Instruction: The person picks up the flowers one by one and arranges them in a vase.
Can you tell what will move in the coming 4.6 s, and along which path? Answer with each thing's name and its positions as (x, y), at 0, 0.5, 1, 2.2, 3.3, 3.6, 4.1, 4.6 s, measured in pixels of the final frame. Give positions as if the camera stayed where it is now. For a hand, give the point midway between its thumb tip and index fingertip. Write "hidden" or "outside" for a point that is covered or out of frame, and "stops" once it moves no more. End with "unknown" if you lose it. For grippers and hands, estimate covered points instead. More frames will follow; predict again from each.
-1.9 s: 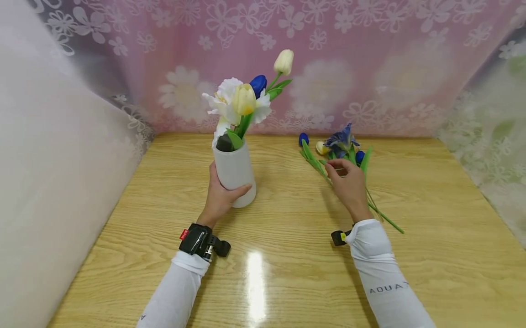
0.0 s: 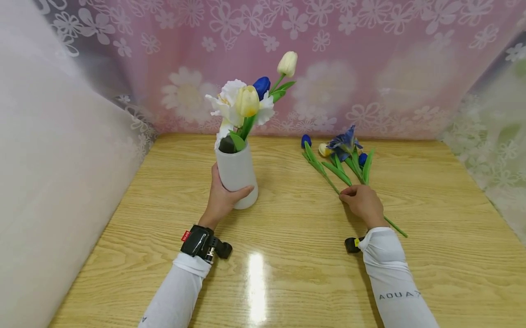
blue tulip with long green stem: (320, 168) (320, 168) (322, 170) (342, 121) (351, 47) (325, 53) (266, 55) (241, 74)
right hand: (343, 195) (343, 196) (341, 195) (346, 168) (294, 110) (275, 109) (251, 120) (242, 133)

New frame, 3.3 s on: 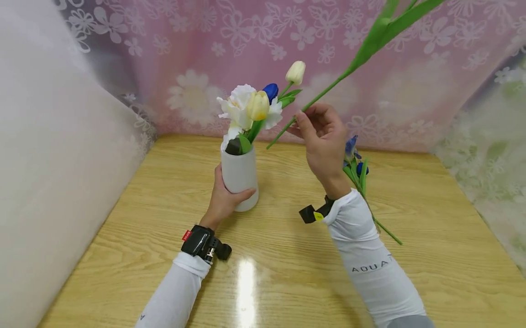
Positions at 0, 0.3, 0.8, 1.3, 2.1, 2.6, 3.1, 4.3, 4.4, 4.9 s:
blue tulip with long green stem: (358, 60) (334, 64) (277, 63) (252, 79) (228, 127) stops
right hand: (303, 115) (284, 114) (260, 124) (250, 135) (259, 153) (296, 168) (329, 173) (364, 186) stops

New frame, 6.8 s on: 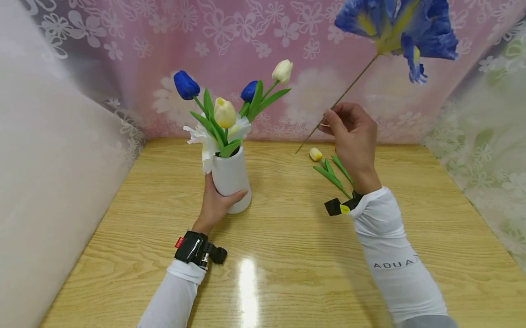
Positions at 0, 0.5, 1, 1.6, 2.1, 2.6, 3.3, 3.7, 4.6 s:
large blue iris: (389, 36) (368, 12) (290, 38) (209, 78) (220, 96) stops
right hand: (330, 113) (293, 99) (255, 116) (239, 143) (252, 149) (278, 154) (321, 167) (344, 178) (361, 198)

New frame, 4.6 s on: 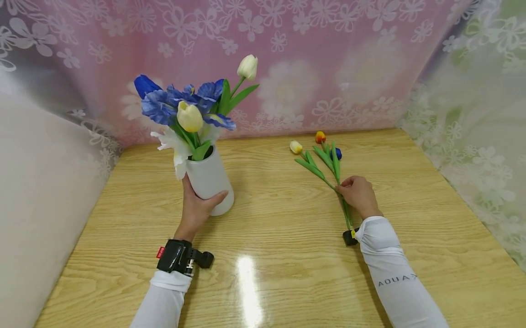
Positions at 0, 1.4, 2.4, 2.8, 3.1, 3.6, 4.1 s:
blue tulip with white sprig: (337, 170) (348, 135) (322, 86) (296, 73) (266, 67) (225, 82) (209, 93)
right hand: (342, 187) (350, 156) (312, 123) (277, 112) (248, 110) (221, 121) (212, 130)

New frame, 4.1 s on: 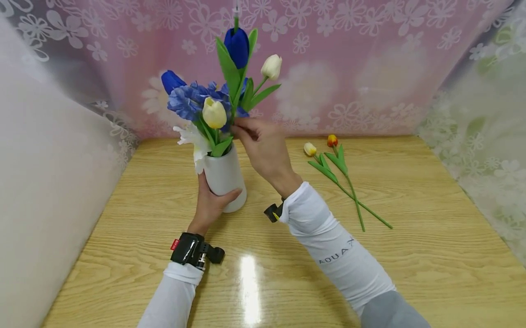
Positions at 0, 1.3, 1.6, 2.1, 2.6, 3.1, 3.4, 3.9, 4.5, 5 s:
blue tulip with white sprig: (234, 91) (234, 139) stops
right hand: (233, 128) (243, 160) (260, 164) (285, 170) (307, 170) (336, 172) (348, 175) (361, 180) (356, 189) (359, 187)

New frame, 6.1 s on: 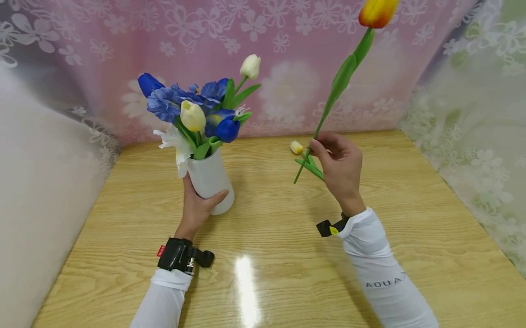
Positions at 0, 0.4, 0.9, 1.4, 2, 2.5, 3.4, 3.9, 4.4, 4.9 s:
orange-yellow tulip: (337, 89) (306, 78) (295, 68) (269, 61) (237, 79) (241, 98) (237, 130) stops
right hand: (316, 142) (275, 137) (245, 122) (233, 115) (222, 128) (219, 140) (218, 156) (249, 165) (276, 171) (305, 176)

